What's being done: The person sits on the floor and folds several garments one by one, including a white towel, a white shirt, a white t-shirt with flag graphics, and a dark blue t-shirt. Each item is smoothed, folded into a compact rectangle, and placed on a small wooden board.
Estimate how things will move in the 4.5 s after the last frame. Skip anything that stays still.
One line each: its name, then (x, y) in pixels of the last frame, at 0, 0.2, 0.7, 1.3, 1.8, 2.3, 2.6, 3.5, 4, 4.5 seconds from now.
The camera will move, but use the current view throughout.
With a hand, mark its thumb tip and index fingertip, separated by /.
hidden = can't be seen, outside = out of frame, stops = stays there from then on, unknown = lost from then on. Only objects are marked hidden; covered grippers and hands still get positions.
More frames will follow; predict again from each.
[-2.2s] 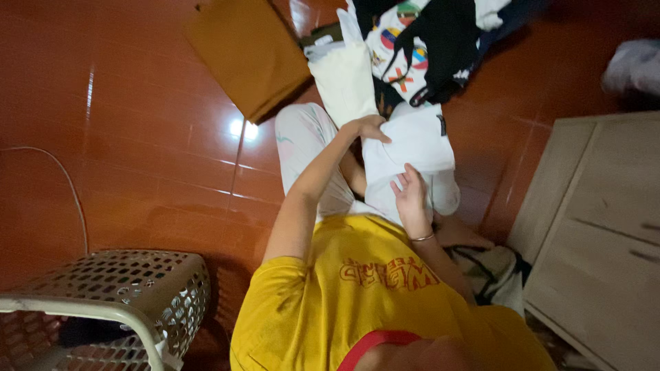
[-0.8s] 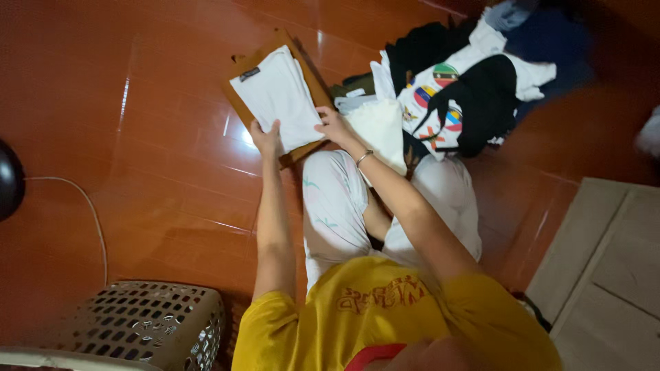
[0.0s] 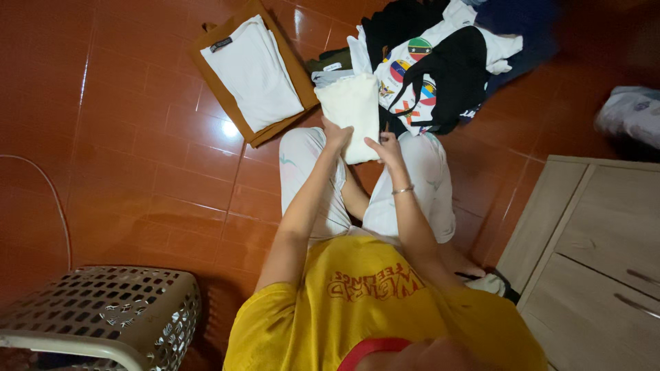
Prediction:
cream garment: (351, 113) (352, 116) (382, 154) (385, 180) (390, 141) (459, 141) (418, 175) (348, 173) (362, 85) hidden
left hand: (355, 122)/(322, 109) (358, 123)/(330, 113) (348, 165)/(369, 153) (366, 190)/(382, 175) (379, 197)/(401, 160) (428, 106)/(439, 95) (340, 125)/(341, 111) (270, 213)/(275, 194) (246, 154)/(253, 142) (230, 26)/(222, 37)
right hand: (366, 140)/(377, 137) (365, 139)/(363, 128) (402, 192)/(394, 166) (423, 188)/(426, 173) (459, 184)/(445, 179) (594, 179)/(645, 135) (405, 291)/(388, 258) (430, 219)/(418, 209) (464, 157)/(454, 148) outside

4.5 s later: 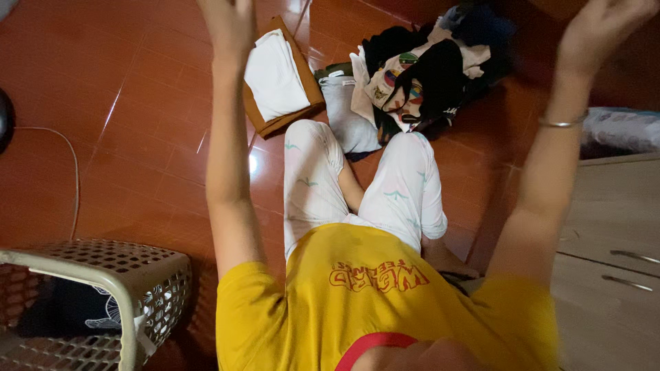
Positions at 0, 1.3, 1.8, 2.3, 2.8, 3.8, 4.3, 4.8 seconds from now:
cream garment: hidden (357, 204) (355, 203) (348, 198) (349, 197) (355, 193) stops
left hand: outside/(240, 2) (264, 254)/(269, 250) (307, 172)/(300, 165) (325, 184)/(325, 167) (322, 197)/(316, 177) (292, 214)/(288, 210) (305, 214)/(299, 200) (285, 186)/(266, 173)
right hand: outside (443, 261)/(433, 262) (378, 208)/(378, 189) (367, 198)/(369, 177) (365, 212)/(371, 190) (429, 221)/(428, 214) (402, 218)/(422, 198) (422, 181)/(430, 172)

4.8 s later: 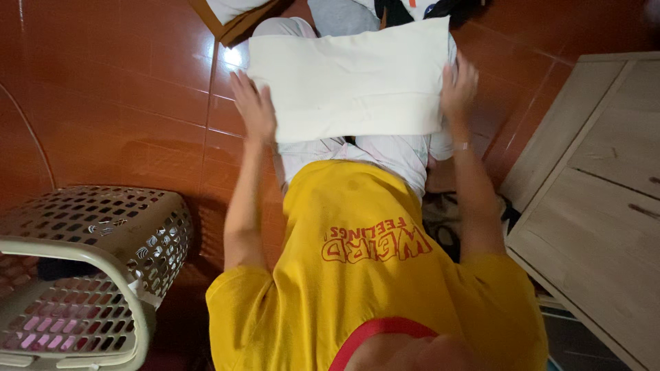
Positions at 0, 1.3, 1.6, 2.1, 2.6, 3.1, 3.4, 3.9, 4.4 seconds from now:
cream garment: (353, 85) (352, 112) (349, 108) (353, 107) (430, 100) (429, 96) (431, 100) (426, 102) (417, 102)
left hand: (267, 85)/(241, 68) (257, 104)/(246, 86) (277, 107)/(257, 91) (281, 126)/(270, 93) (430, 101)/(427, 49) (422, 115)/(434, 87) (426, 68)/(430, 62) (444, 69)/(440, 66) (411, 95)/(405, 81)
right hand: (443, 66)/(456, 52) (431, 95)/(450, 69) (417, 86)/(439, 68) (302, 126)/(309, 89) (465, 83)/(440, 63) (471, 111)/(464, 104) (467, 115)/(472, 111) (442, 130)/(455, 124) (408, 140)/(399, 135)

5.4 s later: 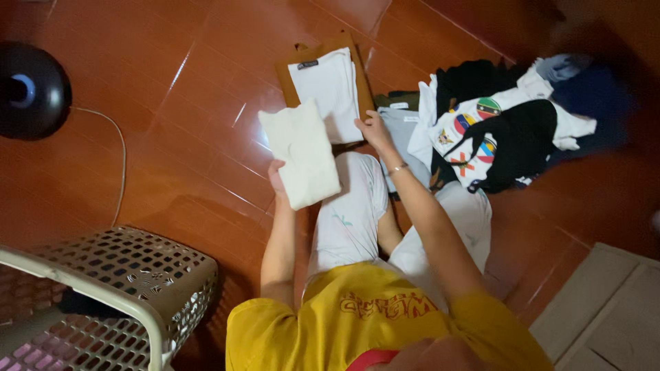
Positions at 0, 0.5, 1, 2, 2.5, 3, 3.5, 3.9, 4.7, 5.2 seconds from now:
white garment with black label: (329, 91) (334, 90) (415, 76) (324, 102) stops
cream garment: (301, 153) (289, 128) (312, 79) (304, 45) hidden hidden hidden hidden hidden hidden
white shirt with dotted pattern: (424, 124) (424, 124) (424, 124) (424, 124) (445, 121) (442, 194) (436, 211) (523, 252) (469, 257) (480, 285)
left hand: (281, 163)/(296, 139) (270, 136)/(281, 116) (297, 87)/(309, 72) (304, 76)/(317, 72) (349, 144)/(340, 131) (415, 168)/(421, 167) (472, 249)/(478, 232) (472, 264)/(482, 256) (463, 266)/(488, 260) (464, 298)/(475, 281)
right hand: (355, 118)/(366, 111) (339, 107)/(338, 95) (422, 95)/(422, 76) (394, 105)/(401, 88) (460, 134)/(465, 130) (519, 178)/(523, 170) (455, 242)/(490, 235) (563, 279)/(596, 286) (518, 273)/(519, 270) (572, 323)/(557, 312)

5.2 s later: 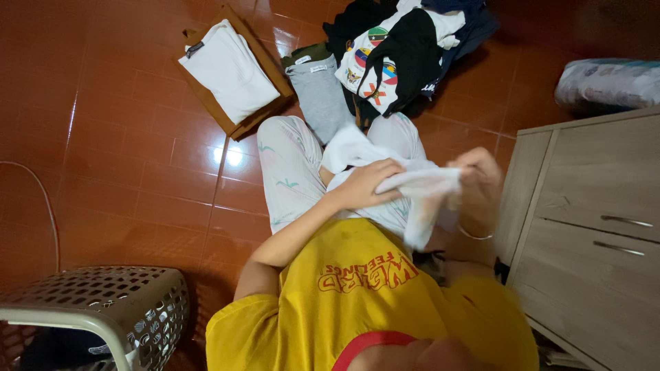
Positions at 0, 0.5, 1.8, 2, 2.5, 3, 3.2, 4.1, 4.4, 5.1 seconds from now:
white shirt with dotted pattern: (404, 179) (381, 118) (327, 159) (328, 158) (325, 153) (323, 150) (324, 151) (329, 157) (328, 167) (328, 167)
left hand: (390, 195)/(396, 177) (257, 100)/(264, 88) (232, 215)/(238, 209) (265, 181)/(264, 180) (383, 155)/(368, 154) (374, 150)/(369, 154) (369, 149)/(369, 149) (329, 145)/(333, 134) (316, 138)/(320, 127) (328, 138)/(332, 136)
right hand: (464, 171)/(454, 168) (500, 119)/(502, 102) (410, 194)/(406, 187) (397, 169)/(399, 162) (379, 165)/(383, 160) (371, 162)/(377, 155) (368, 165)/(377, 153) (396, 144)/(385, 141) (363, 169)/(364, 160) (354, 167)/(353, 148)

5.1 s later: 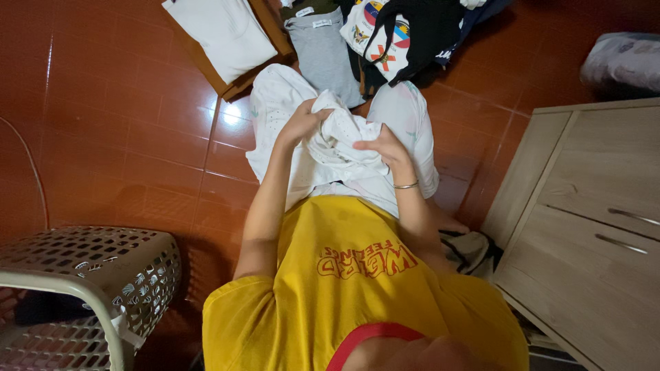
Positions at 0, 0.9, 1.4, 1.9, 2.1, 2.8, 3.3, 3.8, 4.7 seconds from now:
white shirt with dotted pattern: (330, 142) (331, 138) (335, 136) (341, 137) (342, 139) (346, 143) (389, 138) (391, 101) (285, 18)
left hand: (332, 110)/(336, 108) (332, 120)/(336, 113) (327, 111)/(330, 99) (340, 130)/(341, 109) (335, 128)/(332, 117) (330, 114)/(346, 112) (357, 86)/(357, 77) (338, 48)/(335, 31) outside
right hand: (357, 143)/(358, 122) (357, 130)/(359, 118) (360, 129)/(360, 109) (366, 120)/(357, 111) (367, 120)/(354, 113) (371, 133)/(358, 118) (422, 148)/(400, 102) (462, 87)/(445, 72) (391, 65)/(385, 54)

